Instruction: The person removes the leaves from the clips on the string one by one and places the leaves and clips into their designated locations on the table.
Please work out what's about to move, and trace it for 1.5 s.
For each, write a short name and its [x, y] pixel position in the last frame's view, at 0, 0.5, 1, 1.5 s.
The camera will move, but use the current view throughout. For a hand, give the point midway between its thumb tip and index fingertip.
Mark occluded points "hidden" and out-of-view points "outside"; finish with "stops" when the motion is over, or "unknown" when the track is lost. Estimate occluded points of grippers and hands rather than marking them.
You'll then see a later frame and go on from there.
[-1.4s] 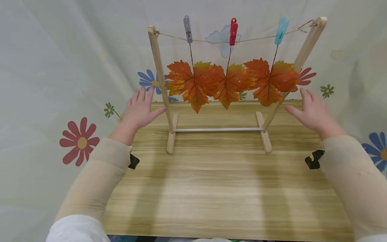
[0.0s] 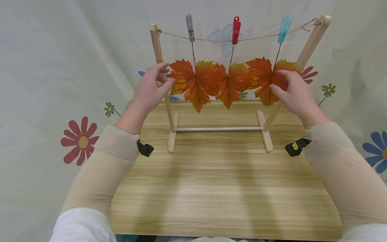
left hand: [167, 73] [177, 67] [182, 61] [189, 56]
right hand: [266, 78] [252, 72] [240, 65] [222, 51]

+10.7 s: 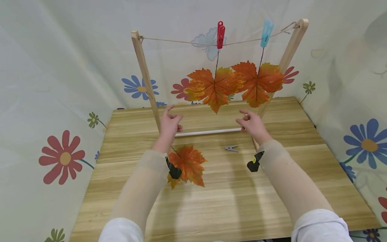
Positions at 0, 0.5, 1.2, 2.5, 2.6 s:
left hand: [173, 110] [173, 99] [174, 86] [190, 60] [193, 59]
right hand: [231, 115] [229, 106] [231, 89] [230, 58] [229, 56]

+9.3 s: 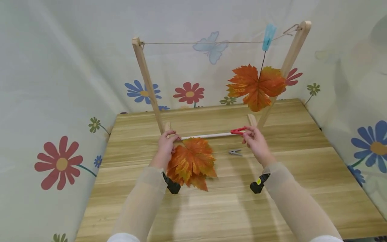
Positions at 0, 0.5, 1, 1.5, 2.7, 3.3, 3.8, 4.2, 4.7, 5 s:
orange maple leaf: [193, 159] [189, 167] [190, 169] stops
red clothespin: [239, 131] [239, 145] [237, 156] [237, 158] stops
left hand: [172, 133] [169, 141] [167, 147] [166, 149] [171, 139] [179, 126] [182, 117] [184, 111] [189, 99] [195, 93]
right hand: [237, 129] [237, 144] [235, 153] [234, 156] [242, 143] [245, 131] [248, 122] [251, 115] [254, 107] [255, 103]

